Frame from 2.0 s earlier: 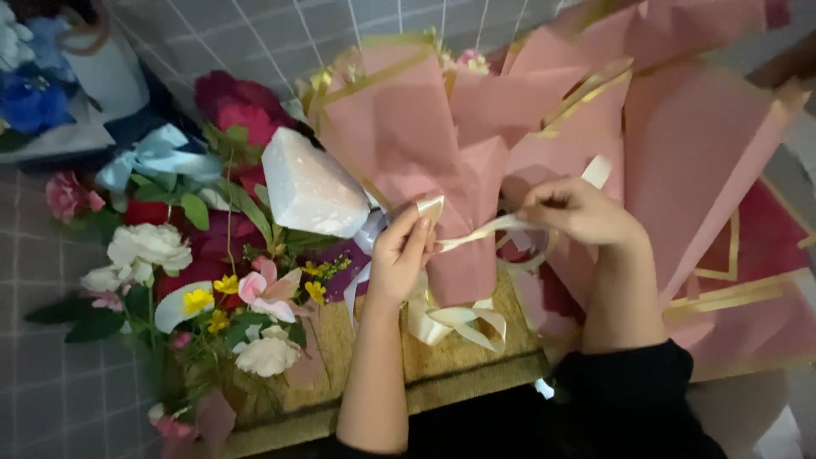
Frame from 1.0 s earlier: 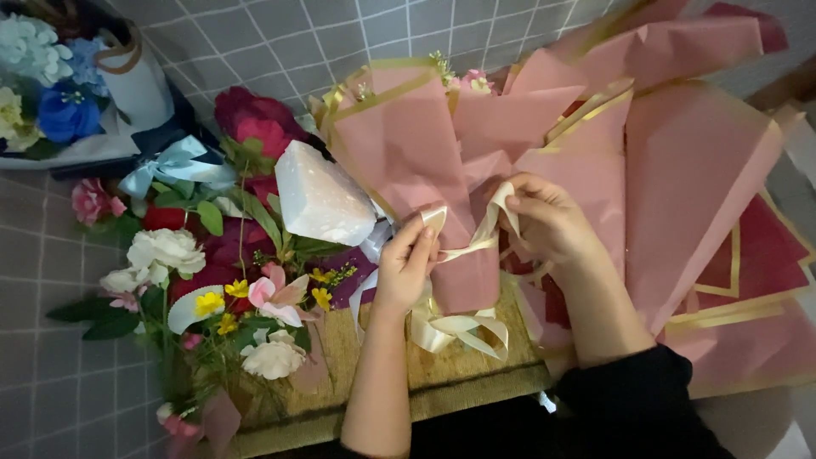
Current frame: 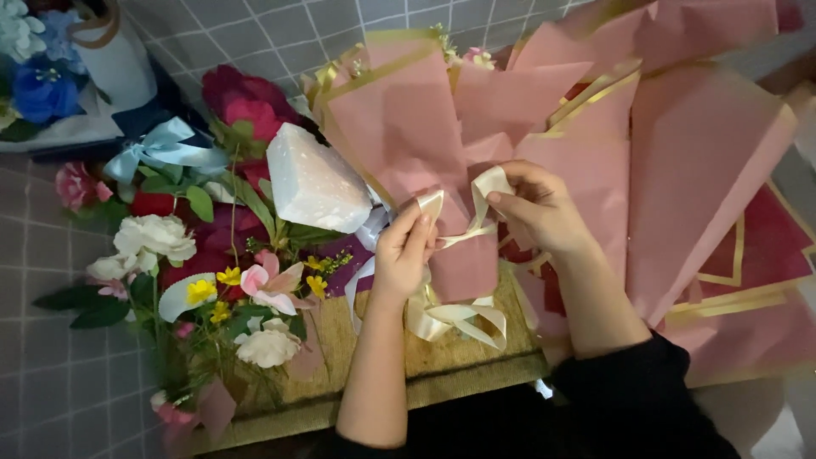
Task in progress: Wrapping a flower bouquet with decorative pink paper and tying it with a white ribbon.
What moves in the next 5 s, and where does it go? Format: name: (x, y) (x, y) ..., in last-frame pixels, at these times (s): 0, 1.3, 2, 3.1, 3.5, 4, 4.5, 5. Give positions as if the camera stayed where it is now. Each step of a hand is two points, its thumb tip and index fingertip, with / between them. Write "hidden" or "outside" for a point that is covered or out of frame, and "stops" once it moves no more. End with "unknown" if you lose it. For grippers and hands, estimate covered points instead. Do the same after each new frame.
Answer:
pink paper-wrapped bouquet: (418, 156) (434, 149) (435, 156) (434, 154) (437, 155) (436, 154) (437, 155) (426, 158)
cream-white satin ribbon: (459, 236) (442, 236) (430, 245) (432, 243) (450, 229) (459, 215) (468, 213) (464, 232)
left hand: (423, 217)/(431, 193) (392, 212)/(395, 189) (342, 299)/(344, 311) (379, 287)/(396, 292) (449, 245)/(465, 230) (453, 224)/(458, 207) (471, 235)/(473, 209) (426, 236)/(429, 207)
right hand: (490, 196)/(490, 174) (467, 231)/(491, 185) (468, 235)/(488, 187) (462, 232)/(486, 182) (461, 231)/(483, 183) (458, 234)/(480, 183) (459, 230)/(478, 181) (501, 205)/(508, 178)

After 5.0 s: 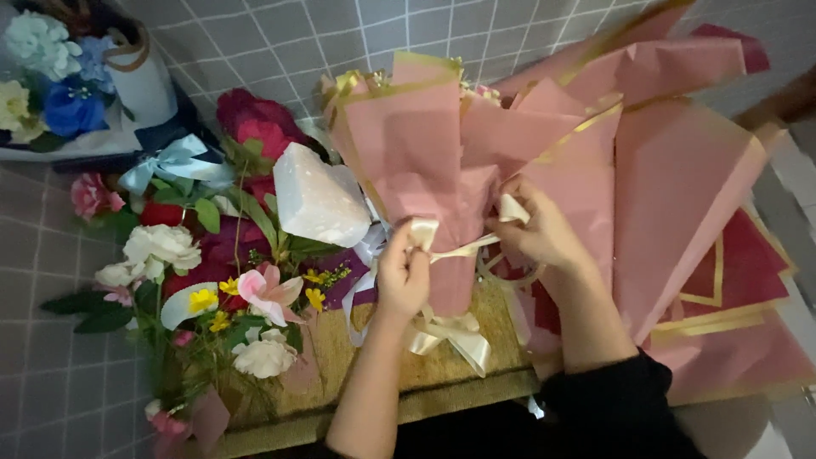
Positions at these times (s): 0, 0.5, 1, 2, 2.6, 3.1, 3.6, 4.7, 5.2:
left hand: (420, 254)/(424, 227) (433, 249)/(434, 222) (451, 252)/(437, 226) (453, 253)/(429, 224) (453, 253)/(429, 222) (453, 251)/(430, 220) (452, 251)/(427, 218) stops
right hand: (492, 227)/(498, 201) (500, 228)/(515, 201) (486, 234)/(479, 219) (506, 238)/(503, 236) (640, 166)/(580, 142) (514, 230)/(512, 246) (502, 206)/(506, 199) (526, 286)/(515, 271) (492, 224)/(492, 219)

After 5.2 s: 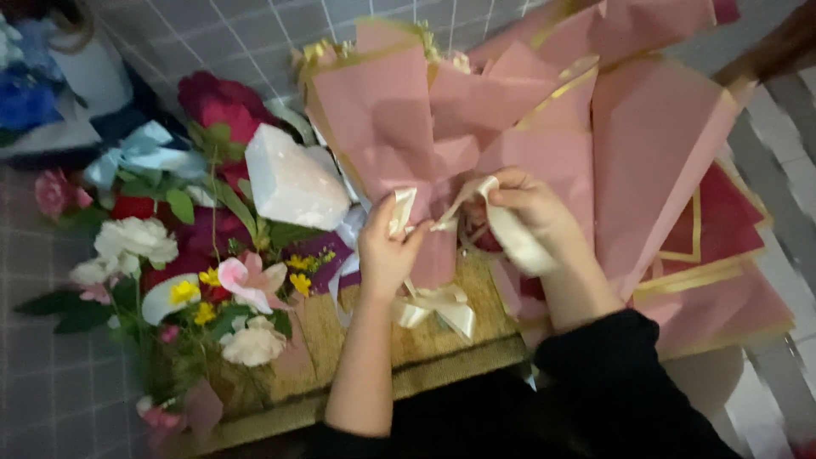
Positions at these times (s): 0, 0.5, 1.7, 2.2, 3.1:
left hand: (435, 223)/(404, 195) (439, 225)/(411, 194) (423, 220)/(414, 203) (408, 227)/(396, 196) (391, 215)/(353, 173)
right hand: (474, 198)/(473, 193) (464, 213)/(458, 185) (465, 213)/(443, 194) (474, 203)/(446, 191) (482, 211)/(482, 202)

